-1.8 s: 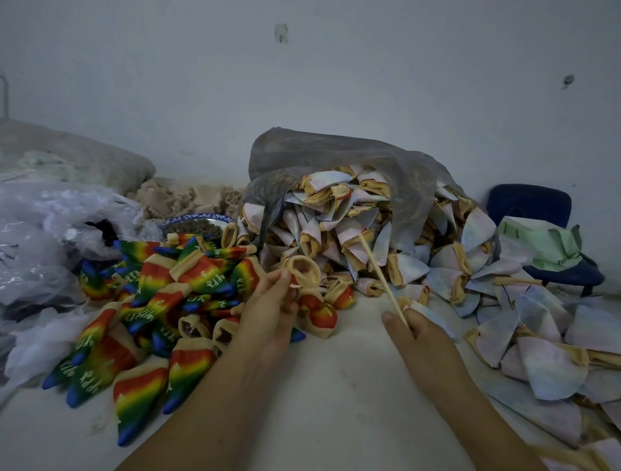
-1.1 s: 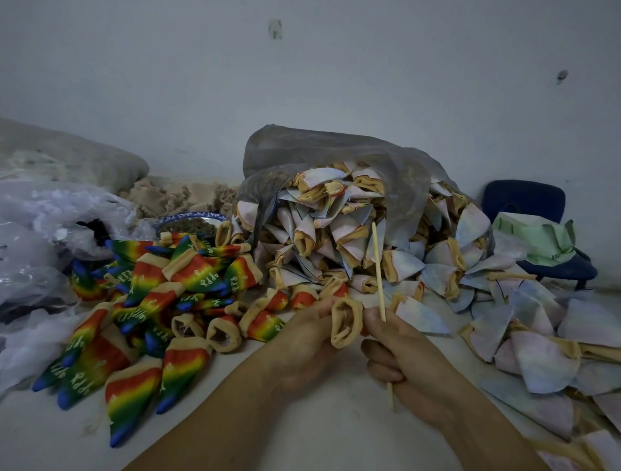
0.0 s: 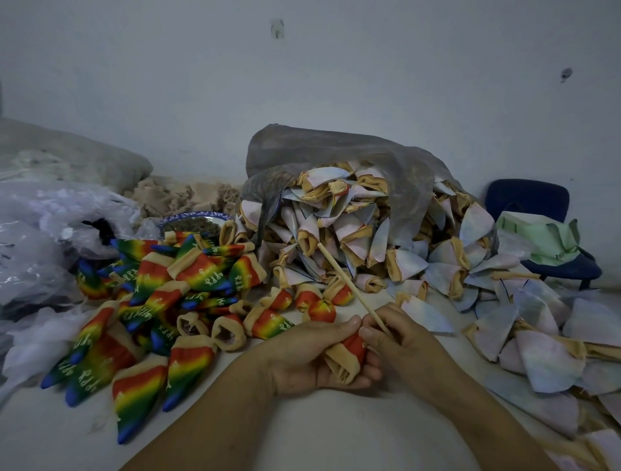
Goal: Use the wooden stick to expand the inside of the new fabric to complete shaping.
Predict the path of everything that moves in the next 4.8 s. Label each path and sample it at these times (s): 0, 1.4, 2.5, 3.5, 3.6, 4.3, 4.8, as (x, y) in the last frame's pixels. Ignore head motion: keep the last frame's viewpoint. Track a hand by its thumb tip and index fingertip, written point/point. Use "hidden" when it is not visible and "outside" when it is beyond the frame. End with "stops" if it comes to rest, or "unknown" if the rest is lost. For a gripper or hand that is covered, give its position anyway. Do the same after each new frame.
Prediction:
wooden stick: (355, 291) (336, 322) (325, 321) (319, 328) (320, 329) (320, 326) (333, 326)
rainbow fabric cone with tan cuff: (345, 356) (305, 305) (299, 296) (294, 292) (296, 292) (292, 294) (302, 298)
left hand: (363, 318)/(381, 343) (309, 268)/(316, 285) (297, 262)/(305, 293) (322, 281)/(322, 298) (323, 282)/(327, 299) (302, 268)/(327, 291) (335, 286)/(345, 310)
right hand: (359, 330)/(361, 336) (352, 324)/(365, 348) (337, 325)/(344, 361) (326, 327)/(338, 371) (326, 325)/(334, 370) (330, 325)/(334, 365) (335, 322)/(340, 353)

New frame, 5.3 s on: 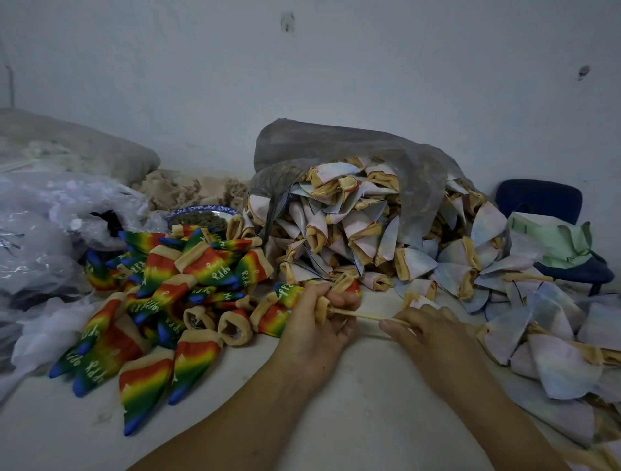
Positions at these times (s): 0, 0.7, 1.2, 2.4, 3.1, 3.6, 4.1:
wooden stick: (365, 316) (338, 328) (347, 315) (363, 311) (383, 306) (374, 311) (374, 294)
rainbow fabric cone with tan cuff: (301, 299) (299, 292) (307, 284) (322, 285) (333, 290) (330, 287) (318, 278)
left hand: (334, 286)/(336, 305) (328, 295)/(335, 323) (327, 276)/(344, 290) (325, 275)/(333, 281) (333, 294)/(309, 269) (319, 294)/(296, 267) (312, 270)/(335, 294)
right hand: (382, 320)/(385, 329) (349, 328)/(352, 365) (359, 323)/(371, 352) (374, 317)/(379, 336) (397, 312)/(392, 324) (388, 316)/(388, 336) (405, 313)/(410, 332)

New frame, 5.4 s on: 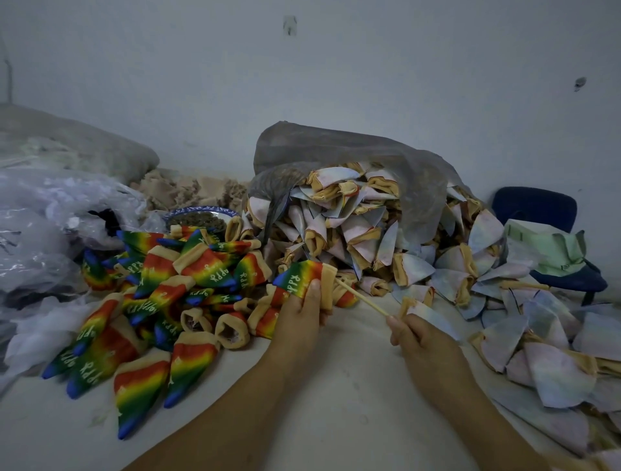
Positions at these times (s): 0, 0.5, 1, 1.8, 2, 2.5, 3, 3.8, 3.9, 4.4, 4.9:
wooden stick: (367, 300) (376, 294) (390, 312) (374, 312) (386, 304) (367, 318) (373, 315) (362, 319) (362, 317) (392, 277) (391, 295)
rainbow fabric cone with tan cuff: (307, 281) (311, 278) (341, 297) (337, 282) (357, 267) (335, 288) (334, 300) (325, 292) (325, 290) (221, 267) (228, 268)
rainbow fabric cone with pale lining: (429, 317) (429, 317) (429, 317) (429, 317) (429, 317) (429, 317) (429, 317) (429, 317) (429, 317) (429, 317) (413, 321)
left hand: (313, 277)/(336, 303) (314, 276)/(334, 304) (346, 292)/(355, 322) (360, 292)/(355, 315) (311, 270)/(341, 300) (336, 285)/(342, 279) (322, 280)/(334, 298) (347, 292)/(358, 304) (352, 291)/(361, 311) (240, 249)/(289, 256) (335, 294)/(348, 312)
right hand: (391, 314)/(394, 343) (405, 311)/(406, 340) (401, 319)/(399, 330) (386, 320)/(383, 348) (399, 311)/(387, 342) (384, 323)/(380, 361) (387, 320)/(391, 343) (372, 323)/(374, 346) (371, 320)/(374, 343) (418, 309)/(409, 329) (419, 322)/(413, 321)

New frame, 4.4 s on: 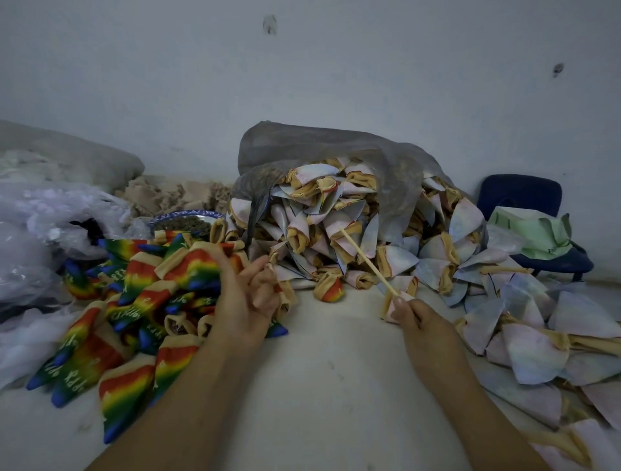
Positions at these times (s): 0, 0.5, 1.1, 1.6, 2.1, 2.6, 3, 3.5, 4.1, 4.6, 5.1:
wooden stick: (374, 269) (376, 286) (337, 288) (345, 279) (350, 273) (395, 256) (420, 263) (392, 254) (404, 260) (417, 246) (419, 260)
rainbow fabric cone with pale lining: (400, 307) (389, 310) (359, 296) (345, 297) (352, 303) (354, 299) (365, 303) (361, 309) (359, 299) (366, 288) (355, 303)
left hand: (219, 249)/(271, 254) (318, 288)/(331, 306) (327, 281)/(346, 294) (326, 293)/(336, 296) (340, 293)/(348, 295) (345, 291)/(346, 295) (361, 299)/(366, 295) (357, 301)/(367, 306) (348, 294)/(364, 298) (347, 289)/(370, 282) (349, 290)/(365, 289)
right hand: (399, 298)/(392, 319) (403, 311)/(398, 311) (361, 312)/(355, 318) (378, 315)/(355, 289) (358, 301)/(350, 298) (367, 291)/(356, 301) (382, 290)/(371, 307) (376, 287)/(366, 307) (366, 295)/(359, 304) (374, 287)/(364, 283) (374, 292)/(358, 300)

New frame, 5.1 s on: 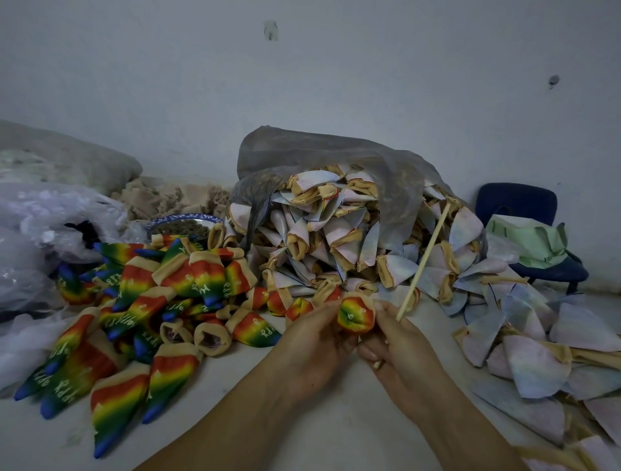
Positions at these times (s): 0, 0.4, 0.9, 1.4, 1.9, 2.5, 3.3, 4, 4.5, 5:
wooden stick: (420, 270) (411, 265) (368, 281) (358, 303) (372, 267) (375, 264) (353, 268) (409, 283) (375, 278) (375, 272)
rainbow fabric cone with pale lining: (356, 314) (357, 324) (299, 312) (294, 315) (287, 320) stops
rainbow fabric cone with pale lining: (401, 297) (401, 297) (400, 299) (389, 327) (362, 299) (358, 311) (345, 308) (352, 305) (307, 298) (344, 326)
left hand: (350, 300)/(365, 298) (346, 297)/(351, 304) (303, 295)/(312, 294) (314, 297)/(302, 277) (358, 305)/(365, 301) (346, 298)/(361, 302) (331, 293)/(348, 298) (343, 279)/(339, 269) (324, 288)/(327, 278) (358, 332)/(373, 284)
right hand: (374, 302)/(358, 310) (371, 301)/(360, 330) (401, 309)/(402, 284) (398, 322)/(391, 318) (356, 304)/(356, 310) (369, 302)/(361, 311) (357, 305)/(354, 296) (371, 308)/(360, 320) (360, 310)/(353, 325) (352, 310)/(350, 320)

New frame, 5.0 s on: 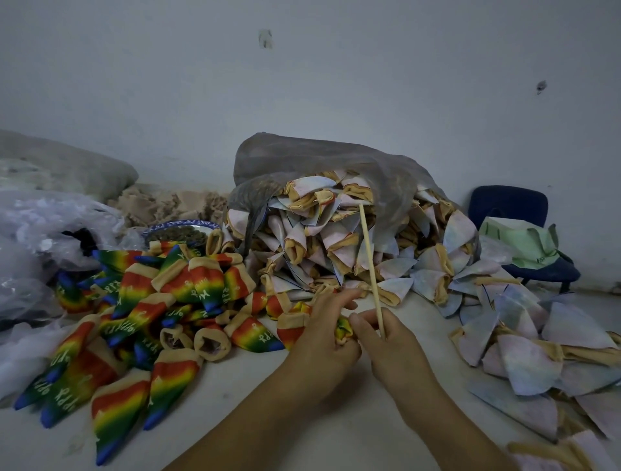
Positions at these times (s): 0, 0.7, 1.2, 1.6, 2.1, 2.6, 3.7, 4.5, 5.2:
wooden stick: (373, 275) (411, 292) (403, 302) (406, 269) (390, 264) (399, 264) (393, 269) (338, 284) (326, 341)
rainbow fabric cone with pale lining: (343, 329) (362, 317) (358, 316) (358, 310) (354, 316) (364, 319) (347, 317) (286, 308) (277, 316)
left hand: (357, 335)/(371, 287) (372, 326)/(375, 299) (356, 317)/(375, 306) (337, 301)/(346, 306) (344, 316)/(352, 315) (349, 319)/(352, 314) (329, 300)/(333, 290) (288, 281)/(303, 281) (270, 270)/(281, 293)
right hand: (350, 313)/(349, 323) (377, 308)/(374, 320) (374, 312)/(376, 321) (375, 310)/(370, 313) (368, 311)/(362, 310) (377, 306)/(369, 311) (371, 311)/(361, 317) (359, 321)/(356, 353) (345, 346)/(367, 370)

